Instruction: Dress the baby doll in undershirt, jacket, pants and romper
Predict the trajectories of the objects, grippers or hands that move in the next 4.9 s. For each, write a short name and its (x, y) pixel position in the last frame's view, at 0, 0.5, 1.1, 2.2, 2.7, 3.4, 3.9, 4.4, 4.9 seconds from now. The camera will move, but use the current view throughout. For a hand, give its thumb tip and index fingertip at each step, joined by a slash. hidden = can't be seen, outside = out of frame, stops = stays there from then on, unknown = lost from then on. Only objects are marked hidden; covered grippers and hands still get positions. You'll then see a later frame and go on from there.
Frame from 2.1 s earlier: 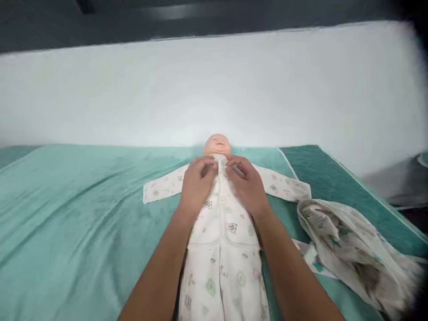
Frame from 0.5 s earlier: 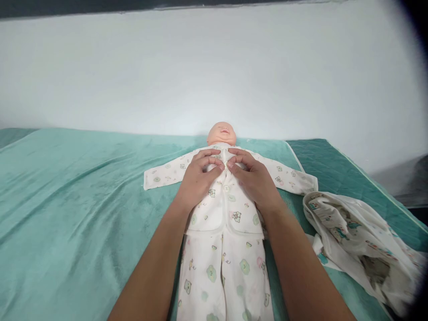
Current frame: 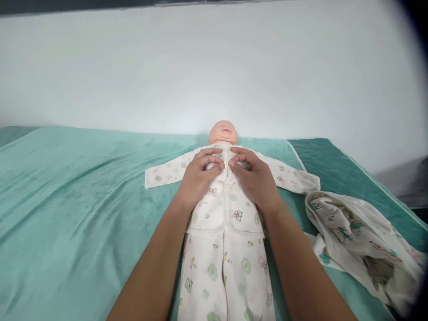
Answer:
white printed baby jacket: (225, 193) (225, 192) (226, 192) (227, 192) (227, 192) (227, 193) (227, 194) (255, 186) (265, 186)
left hand: (221, 165)/(225, 169) (223, 163)/(226, 164) (226, 181)/(225, 186) (229, 184)/(230, 190) (230, 184)/(229, 191) (233, 190)/(228, 187) (233, 193)/(229, 187) (194, 153)/(193, 156) (177, 158)/(175, 159)
right hand: (231, 162)/(230, 166) (231, 164)/(228, 168) (232, 168)/(231, 176) (232, 187)/(230, 188) (232, 185)/(233, 188) (232, 184)/(233, 188) (229, 185)/(231, 188) (257, 157)/(257, 157) (275, 159)/(278, 157)

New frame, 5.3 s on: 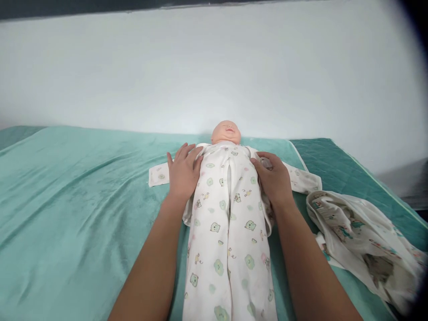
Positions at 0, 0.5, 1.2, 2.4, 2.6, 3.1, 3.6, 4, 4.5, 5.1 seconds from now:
baby doll: (227, 162) (227, 162) (227, 162) (227, 162) (227, 162) (227, 163) (232, 168) (237, 169) (222, 164) (226, 164)
white printed baby jacket: (265, 198) (264, 198) (267, 189) (270, 188) (267, 189) (183, 188) (185, 188) (189, 187) (183, 189) (273, 183)
left hand: (200, 158)/(205, 150) (201, 153)/(205, 148) (195, 162)/(206, 148) (190, 170)/(194, 156) (188, 168)/(189, 150) (179, 161)/(182, 156) (170, 164)/(178, 156) (172, 167)/(174, 155) (179, 165)/(177, 156) (256, 155)/(258, 153)
right hand: (253, 160)/(255, 156) (260, 160)/(258, 155) (256, 163)/(245, 149) (259, 170)/(261, 155) (259, 164)/(253, 144) (186, 166)/(185, 164) (193, 159)/(193, 158) (197, 156)/(196, 155) (247, 152)/(242, 143) (273, 160)/(270, 157)

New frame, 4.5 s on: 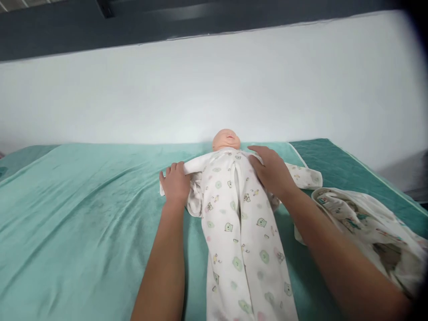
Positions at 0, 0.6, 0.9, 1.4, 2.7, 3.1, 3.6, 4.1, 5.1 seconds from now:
baby doll: (229, 169) (231, 170) (226, 169) (217, 170) (215, 171) (217, 171) (228, 175) stops
white printed baby jacket: (195, 194) (273, 184) (273, 183) (271, 186) (272, 188) (283, 188) stops
white printed baby pants: (241, 239) (241, 239) (241, 239) (241, 239) (241, 239) (241, 239) (235, 232) (239, 242) (241, 256)
left hand: (189, 172)/(186, 164) (261, 159)/(263, 157) (266, 169)/(267, 166) (266, 171)/(264, 166) (269, 167)/(266, 156) (267, 165)/(264, 156) (221, 160)/(218, 158) (234, 168)/(221, 182) (210, 208)/(203, 195)
right hand: (253, 157)/(247, 148) (277, 163)/(274, 160) (274, 161)/(272, 162) (281, 163)/(276, 163) (291, 163)/(292, 154) (289, 155)/(286, 147) (239, 172)/(238, 158) (233, 188)/(236, 175) (258, 195)/(268, 203)

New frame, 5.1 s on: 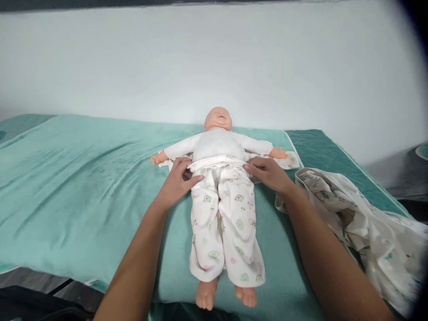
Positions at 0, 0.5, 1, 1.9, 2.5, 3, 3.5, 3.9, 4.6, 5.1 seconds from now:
white printed baby pants: (223, 214) (223, 208) (228, 203) (226, 208) (226, 211) (229, 217) (230, 212) (230, 219) (225, 233) (236, 304)
left hand: (201, 176)/(196, 166) (204, 165)/(198, 164) (206, 174)/(201, 177) (211, 176)/(206, 177) (218, 212)/(206, 197) (217, 203)/(209, 192) (221, 212)/(212, 217) (218, 217)/(215, 214) (217, 255)/(206, 261) outside
right hand: (244, 166)/(253, 176) (238, 172)/(250, 172) (248, 166)/(250, 166) (238, 196)/(241, 176) (242, 185)/(244, 180) (242, 219)/(246, 206) (242, 201)/(246, 192) (247, 235)/(249, 228) (243, 259)/(248, 235) outside/(280, 312)

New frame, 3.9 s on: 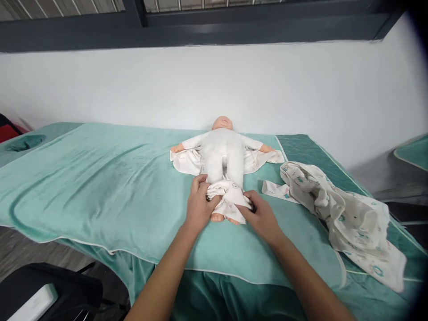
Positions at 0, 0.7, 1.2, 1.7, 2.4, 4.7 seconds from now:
baby doll: (223, 150) (223, 150) (223, 150) (223, 150) (223, 150) (146, 146)
white printed baby pants: (227, 200) (222, 205) (226, 235) (223, 189) (266, 248) (186, 198)
left hand: (217, 193)/(214, 191) (215, 210)/(207, 215) (228, 254)/(213, 245) (206, 45)/(182, 104) unknown
right hand: (237, 203)/(240, 201) (234, 218)/(238, 203) (255, 250)/(251, 231) unknown

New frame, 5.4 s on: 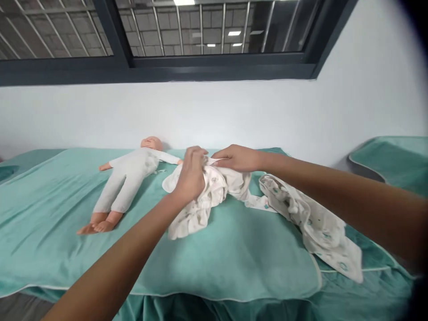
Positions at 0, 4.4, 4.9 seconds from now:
left hand: (206, 169)/(211, 156) (241, 250)/(241, 223) unknown

